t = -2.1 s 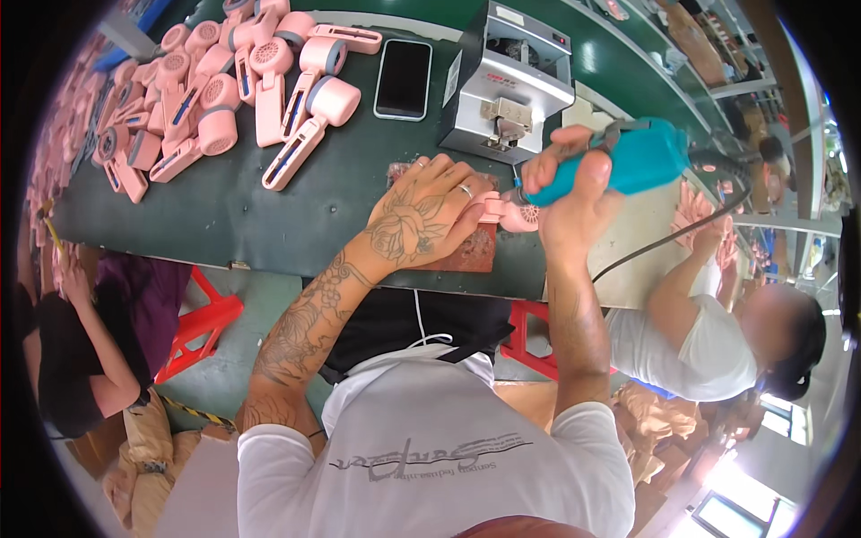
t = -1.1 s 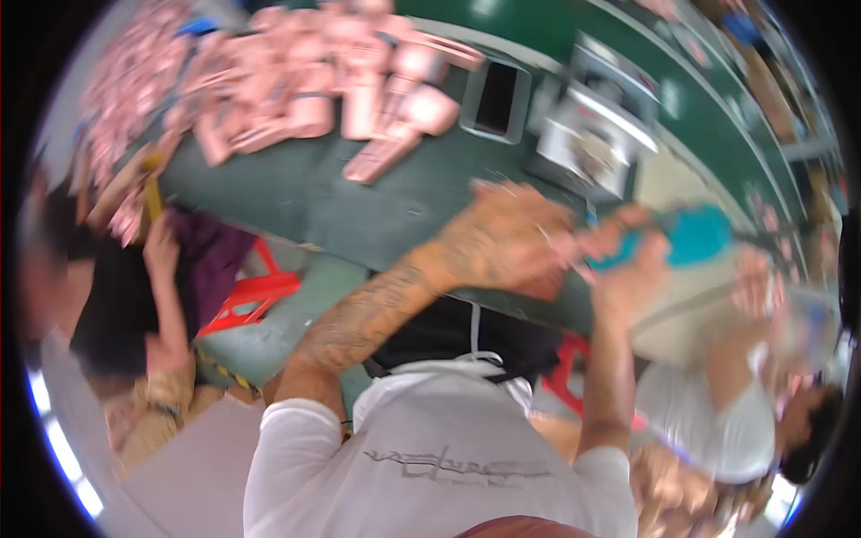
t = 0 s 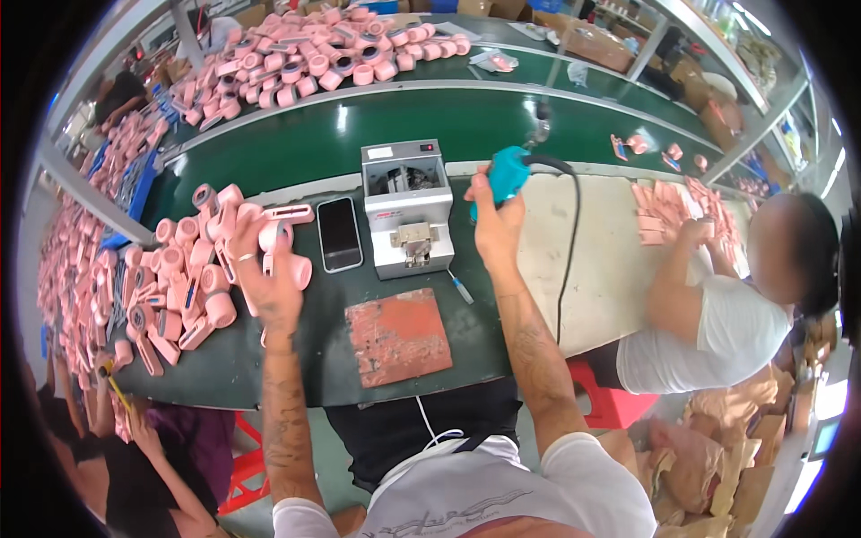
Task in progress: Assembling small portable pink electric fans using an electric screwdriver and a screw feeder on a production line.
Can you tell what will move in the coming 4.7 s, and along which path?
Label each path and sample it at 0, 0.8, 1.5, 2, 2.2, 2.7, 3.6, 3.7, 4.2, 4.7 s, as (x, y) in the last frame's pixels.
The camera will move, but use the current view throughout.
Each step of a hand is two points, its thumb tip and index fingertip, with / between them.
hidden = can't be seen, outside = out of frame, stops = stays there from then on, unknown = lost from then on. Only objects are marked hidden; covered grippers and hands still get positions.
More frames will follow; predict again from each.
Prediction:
teal electric screwdriver: (503, 179) (489, 210) (502, 220) (494, 219) (488, 219) (482, 218) (487, 215) (487, 214) (485, 213) (562, 294)
left hand: (276, 239)/(261, 222) (371, 250)/(360, 230) (376, 253)/(365, 235) (365, 253)/(361, 234) (363, 255)/(359, 235) (364, 257)/(356, 235) (368, 256)/(359, 234) (368, 256)/(359, 235) (364, 250)/(356, 228) (539, 236)/(529, 230)
right hand: (481, 180)/(481, 174) (457, 219)/(465, 195) (466, 224)/(476, 198) (457, 226)/(467, 199) (454, 226)/(464, 201) (450, 227)/(459, 201) (455, 223)/(464, 199) (455, 222)/(463, 199) (453, 221)/(466, 197) (525, 303)/(537, 276)

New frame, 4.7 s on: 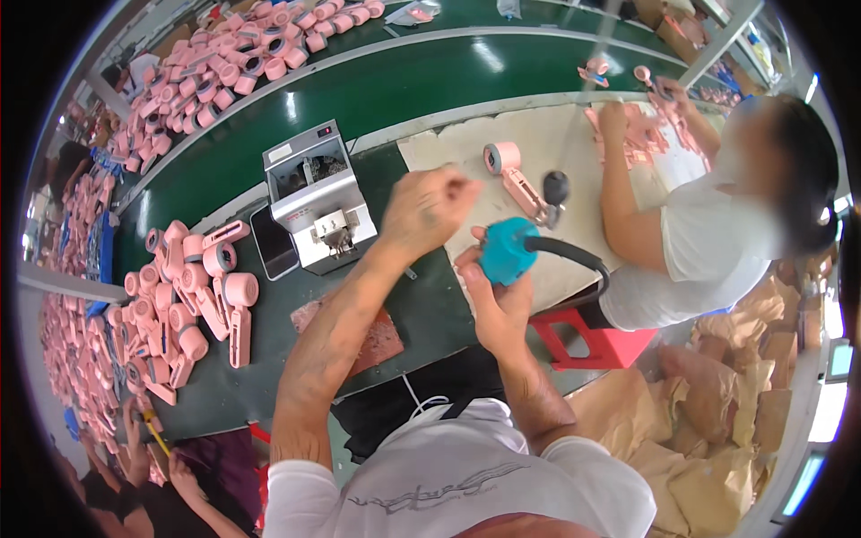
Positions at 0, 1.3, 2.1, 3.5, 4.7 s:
teal electric screwdriver: (506, 252) (360, 181) (371, 219) (365, 211) (456, 258)
pink handheld fan: (514, 179) (353, 317) (339, 311) (320, 315) (327, 340)
left hand: (470, 191)/(460, 186) (374, 316)/(369, 289) (379, 314)/(363, 285) (354, 303)/(360, 283) (382, 334)/(381, 317)
right hand: (463, 270)/(474, 237) (330, 201)/(331, 177) (338, 240)/(343, 227) (333, 224)/(341, 216) (470, 261)/(420, 250)

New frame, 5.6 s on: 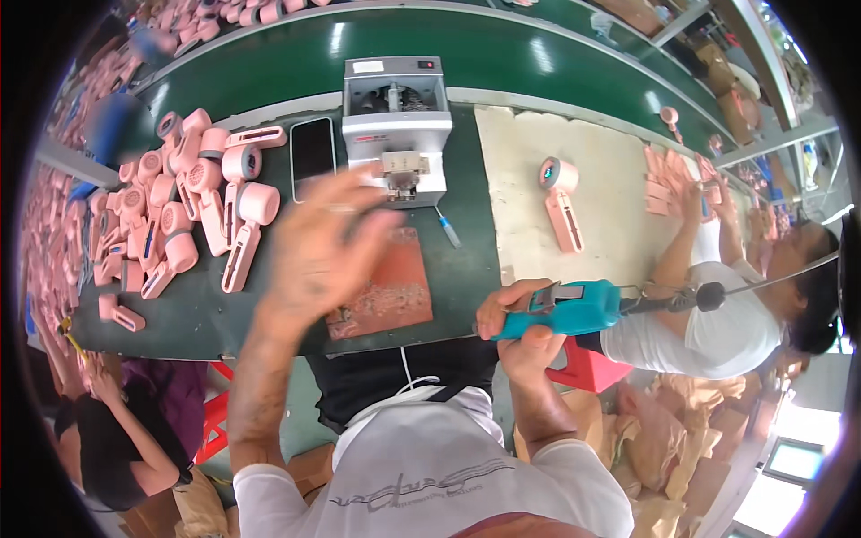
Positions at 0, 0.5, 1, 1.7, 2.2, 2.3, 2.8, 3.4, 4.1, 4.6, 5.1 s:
teal electric screwdriver: (562, 311) (586, 341) (574, 282) (456, 116) (473, 177) (473, 181) (467, 180) (452, 119) (492, 215) (488, 227) (502, 203)
pink handheld fan: (561, 202) (562, 196) (453, 249) (398, 267) (394, 266) (393, 267) (396, 263) (394, 266) (395, 265) (397, 270) (408, 269)
left hand: (384, 219)/(372, 191) (567, 210)/(544, 197) (440, 266)/(436, 250) (406, 264)/(404, 253) (401, 266)/(403, 250) (400, 266)/(403, 249) (402, 263)/(407, 247) (400, 260)/(413, 249) (396, 284)/(413, 240) (405, 287)/(416, 255) (410, 278)/(415, 247)
right hand: (546, 342)/(506, 293) (568, 368)/(534, 317) (573, 305)/(520, 258) (415, 119)/(406, 122) (435, 192)/(425, 176) (433, 195)/(424, 180) (424, 197)/(421, 195) (413, 123)/(408, 126) (466, 233)/(442, 195) (460, 250)/(446, 228) (475, 211)/(448, 205)

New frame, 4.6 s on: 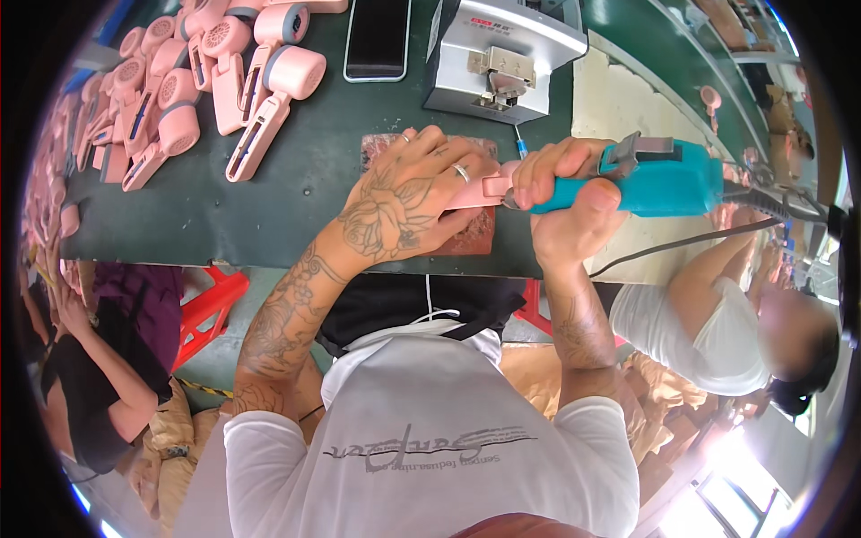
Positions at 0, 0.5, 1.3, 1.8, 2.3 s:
teal electric screwdriver: (632, 183) (642, 160) (631, 106) (647, 136) (605, 105)
pink handheld fan: (487, 190) (497, 183) (354, 160) (132, 190) (87, 216)
left hand: (465, 208)/(489, 174) (478, 200)/(492, 165) (339, 193)/(326, 161) (136, 211)/(130, 201) (87, 217)/(92, 207)
right hand: (612, 200)/(561, 160) (629, 161)/(565, 133) (605, 90)/(597, 80) (616, 116)/(601, 112) (583, 94)/(568, 75)

